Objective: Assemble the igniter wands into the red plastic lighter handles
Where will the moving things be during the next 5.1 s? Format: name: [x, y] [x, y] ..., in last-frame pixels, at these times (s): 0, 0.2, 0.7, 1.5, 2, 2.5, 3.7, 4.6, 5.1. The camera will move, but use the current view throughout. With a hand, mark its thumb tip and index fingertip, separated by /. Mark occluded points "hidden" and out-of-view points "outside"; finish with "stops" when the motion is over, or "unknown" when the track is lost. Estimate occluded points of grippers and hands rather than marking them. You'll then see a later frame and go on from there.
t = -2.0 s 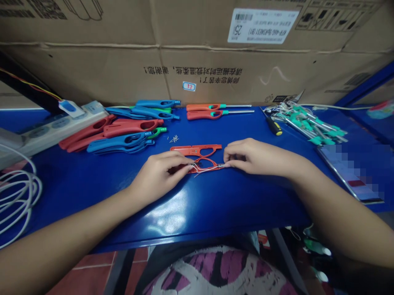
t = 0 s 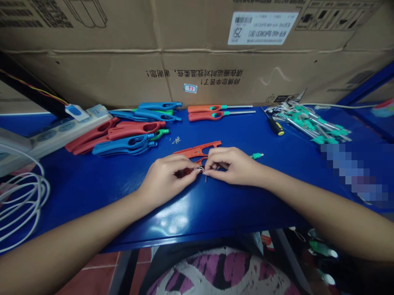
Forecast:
igniter wand with green tip and white wires: [225, 166] [225, 166] [224, 166] [220, 160] [219, 159] [227, 154] [225, 172] [226, 174] [226, 175]
left hand: [199, 172]/[201, 169] [199, 172]/[201, 169] [196, 163]/[193, 179] [199, 168]/[197, 178] [199, 167]/[197, 176] [195, 170]/[195, 174] [199, 169]/[197, 185] [200, 172]/[194, 184] [195, 177]/[193, 179]
right hand: [207, 174]/[207, 175] [207, 172]/[207, 173] [208, 171]/[206, 173] [208, 171]/[205, 173] [212, 173]/[208, 165] [225, 159]/[226, 158] [206, 181]/[207, 180] [205, 181]/[210, 185] [203, 179]/[208, 185]

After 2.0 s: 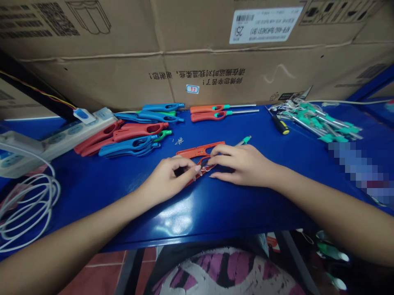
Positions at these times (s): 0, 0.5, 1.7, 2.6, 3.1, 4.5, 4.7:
igniter wand with green tip and white wires: [222, 159] [230, 155] [228, 173] [229, 175] stops
left hand: [201, 168]/[199, 177] [198, 170]/[198, 174] [202, 170]/[200, 185] [203, 172]/[197, 184] [198, 178]/[196, 179] [200, 175]/[203, 178] [202, 173]/[202, 181]
right hand: [214, 173]/[211, 165] [228, 160]/[229, 158] [209, 181]/[210, 181] [207, 181]/[213, 186] [206, 180]/[211, 185] [211, 181]/[209, 183] [209, 182]/[209, 185]

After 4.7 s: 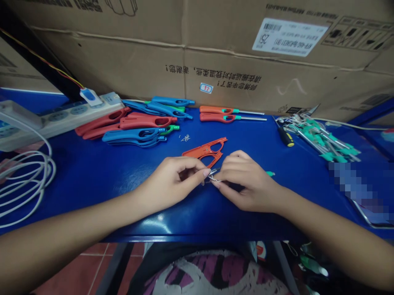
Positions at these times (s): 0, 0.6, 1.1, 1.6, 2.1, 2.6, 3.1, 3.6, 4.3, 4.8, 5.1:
igniter wand with green tip and white wires: [238, 179] [239, 181] [241, 182] [239, 206] [246, 212] [247, 211] [250, 211] [252, 213] [250, 212] [250, 212] [250, 206]
left hand: [210, 173]/[208, 181] [211, 179]/[205, 191] [214, 186]/[207, 199] [220, 191]/[207, 207] [215, 189]/[214, 186] [214, 192]/[209, 194] [215, 190]/[214, 191] [218, 186]/[215, 184] [217, 190]/[211, 190] [210, 180]/[206, 183] [212, 180]/[208, 182]
right hand: [216, 183]/[215, 186] [214, 183]/[215, 188] [214, 184]/[225, 187] [219, 198]/[218, 199] [221, 183]/[220, 187] [220, 182]/[222, 186] [223, 184]/[227, 190] [223, 185]/[226, 188] [227, 192]/[220, 197] [210, 191]/[216, 191] [212, 182]/[220, 188]

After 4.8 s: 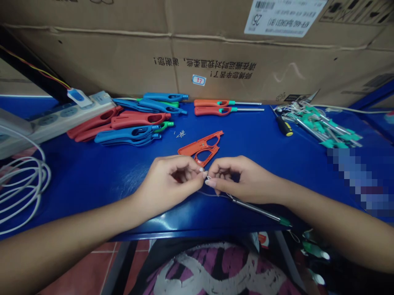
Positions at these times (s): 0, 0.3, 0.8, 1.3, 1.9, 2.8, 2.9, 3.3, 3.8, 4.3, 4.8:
igniter wand with green tip and white wires: [246, 205] [247, 199] [235, 178] [235, 172] [235, 175] [236, 178] [237, 177] [234, 173] [237, 175] [237, 175] [234, 177]
left hand: [205, 176]/[202, 178] [207, 175]/[204, 178] [211, 180]/[205, 186] [213, 176]/[211, 179] [211, 175]/[210, 188] [222, 182]/[210, 199] [222, 180]/[213, 196] [217, 181]/[212, 187] [216, 182]/[210, 185] [213, 185]/[209, 190] [217, 184]/[209, 193]
right hand: [205, 186]/[212, 187] [207, 178]/[216, 183] [215, 181]/[219, 187] [214, 179]/[219, 182] [211, 184]/[220, 187] [214, 187]/[219, 192] [215, 184]/[220, 188] [214, 184]/[218, 186] [215, 182]/[219, 186] [215, 183]/[217, 188] [223, 182]/[215, 188]

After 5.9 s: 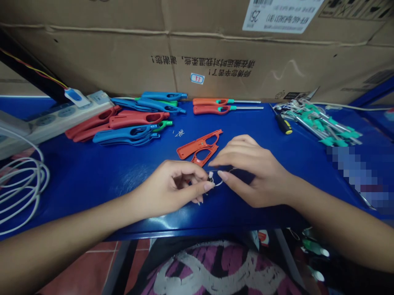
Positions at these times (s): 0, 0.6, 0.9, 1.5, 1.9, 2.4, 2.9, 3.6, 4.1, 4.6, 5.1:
igniter wand with green tip and white wires: [233, 171] [234, 176] [242, 163] [240, 178] [239, 176] [236, 169] [232, 170] [236, 164] [232, 154] [228, 157] [226, 157]
left hand: [215, 188]/[209, 189] [213, 184]/[208, 191] [208, 177]/[212, 173] [207, 195]/[217, 196] [201, 192]/[216, 186] [207, 180]/[207, 165] [197, 164]/[203, 152] [196, 153]/[194, 137] [191, 147]/[188, 131] [193, 149]/[192, 133] [190, 149]/[192, 133]
right hand: [222, 177]/[213, 175] [221, 186]/[206, 181] [225, 162]/[210, 158] [215, 183]/[197, 180] [215, 177]/[204, 176] [217, 169]/[202, 159] [221, 174]/[220, 159] [233, 172]/[241, 167] [226, 166]/[229, 161] [221, 164]/[228, 162] [219, 160]/[224, 161]

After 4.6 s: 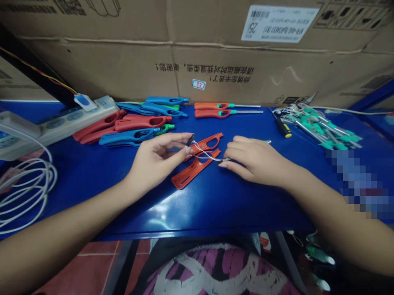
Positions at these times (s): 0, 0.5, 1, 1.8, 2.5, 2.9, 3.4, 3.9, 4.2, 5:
igniter wand with green tip and white wires: [228, 159] [225, 159] [227, 161] [226, 160] [231, 153] [232, 154] [224, 161] [221, 170] stops
left hand: [194, 151]/[194, 136] [191, 151]/[193, 136] [194, 152]/[195, 137] [195, 157]/[196, 144] [204, 172]/[214, 163] [203, 171]/[213, 164] [202, 170]/[209, 156] [207, 178]/[211, 171] [204, 178]/[212, 176] [202, 178]/[209, 174]
right hand: [221, 166]/[228, 165] [219, 163]/[225, 163] [219, 164]/[233, 168] [222, 162]/[216, 163] [233, 154]/[228, 157] [233, 155]/[229, 159] [222, 167]/[214, 162] [216, 177]/[213, 173] [214, 180]/[212, 178] [214, 178]/[210, 175]

